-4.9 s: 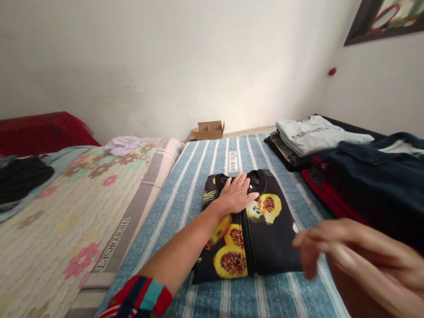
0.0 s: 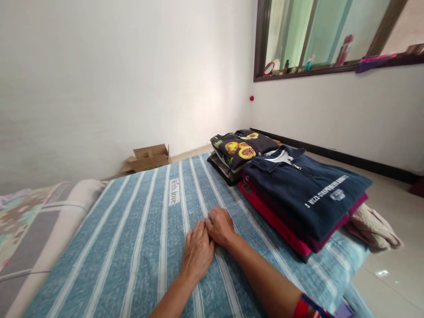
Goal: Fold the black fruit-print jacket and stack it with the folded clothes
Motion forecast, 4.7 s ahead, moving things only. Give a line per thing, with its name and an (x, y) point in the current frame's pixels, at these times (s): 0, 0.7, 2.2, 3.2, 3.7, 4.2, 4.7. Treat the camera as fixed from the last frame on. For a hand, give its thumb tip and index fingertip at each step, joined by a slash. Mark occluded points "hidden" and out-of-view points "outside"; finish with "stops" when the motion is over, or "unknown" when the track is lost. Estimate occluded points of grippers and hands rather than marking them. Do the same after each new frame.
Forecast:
navy jacket with white lettering: (306, 187) (306, 187) (306, 187) (310, 189) (304, 176) (214, 216) (93, 268)
left hand: (209, 239)/(209, 223) (210, 239)/(209, 226) (212, 242)/(211, 229) (262, 165)/(260, 160) (250, 134)/(254, 134) unknown
right hand: (206, 220)/(207, 221) (216, 230)/(213, 235) (217, 233)/(212, 237) (216, 232)/(209, 233) (217, 233)/(212, 237) (217, 237)/(214, 238) (220, 241)/(219, 240)

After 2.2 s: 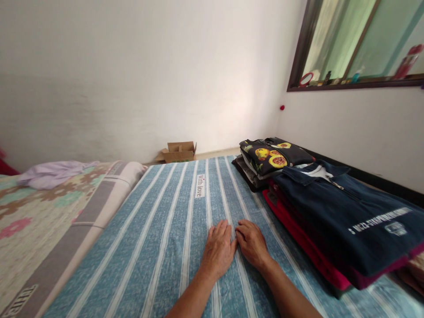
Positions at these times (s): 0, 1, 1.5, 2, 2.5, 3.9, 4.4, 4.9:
navy jacket with white lettering: (351, 212) (355, 210) (363, 190) (246, 210) (171, 223) (46, 268) stops
maroon zip jacket: (381, 272) (381, 272) (381, 272) (381, 272) (381, 272) (343, 216) (358, 193) (144, 217)
left hand: (233, 239)/(232, 226) (296, 173)/(293, 168) (296, 139)/(300, 139) unknown
right hand: (238, 232)/(233, 234) (237, 230)/(230, 229) (238, 232)/(232, 234) (238, 235)/(233, 236) (240, 240)/(238, 239) (236, 225)/(230, 225) (238, 228)/(232, 228) (238, 235)/(235, 236)

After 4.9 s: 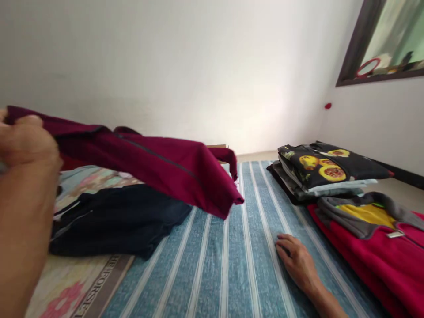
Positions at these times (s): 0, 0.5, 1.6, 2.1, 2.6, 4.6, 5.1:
maroon zip jacket: (223, 215) (128, 205) (125, 213) stops
pink and gray hooded jacket: (378, 247) (378, 247) (417, 231) (203, 206) (148, 199) (175, 194) (175, 194)
dark green jacket: hidden hidden (366, 248) (366, 248) (366, 248) outside (236, 211)

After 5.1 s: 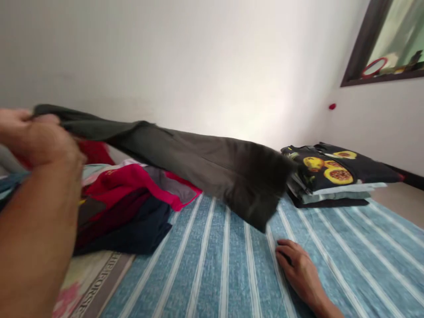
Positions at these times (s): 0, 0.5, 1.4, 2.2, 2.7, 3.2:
black fruit-print jacket: (335, 168) (335, 168) (335, 168) (335, 168) (333, 155) (322, 186)
dark green jacket: (237, 214) (152, 186) (156, 168) (180, 169) stops

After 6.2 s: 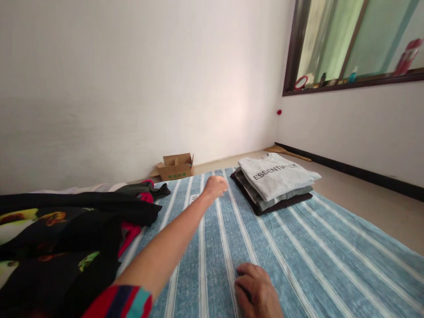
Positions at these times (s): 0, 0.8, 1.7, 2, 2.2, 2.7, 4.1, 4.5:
light gray ESSENTIALLY sweatshirt: (275, 174) (276, 192) (280, 208) (114, 145) (75, 166) outside hidden (3, 235)
left hand: (236, 182)/(236, 182) (237, 193)/(236, 194) (243, 220)/(241, 223) unknown
right hand: (238, 287)/(234, 296) (238, 287)/(234, 292) (241, 289)/(236, 290) (246, 299)/(243, 293) unknown

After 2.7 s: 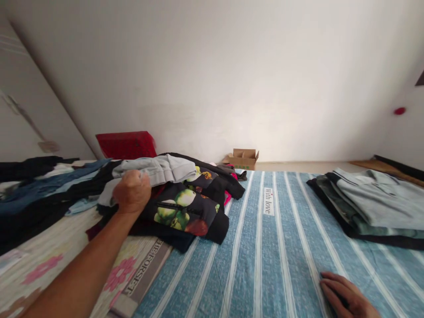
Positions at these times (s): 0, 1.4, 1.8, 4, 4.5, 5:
light gray ESSENTIALLY sweatshirt: (156, 170) hidden (176, 168) stops
gray and black buttoned varsity jacket: (384, 200) (393, 207) (382, 211) (104, 201) (124, 184) (177, 153)
left hand: (145, 174)/(140, 185) (340, 207)/(337, 209) (339, 198)/(335, 198) (155, 185)/(151, 182) (194, 158)/(191, 157) (320, 190)/(318, 189)
right hand: (322, 289)/(317, 283) (318, 270)/(312, 272) (319, 271)/(312, 272) unknown

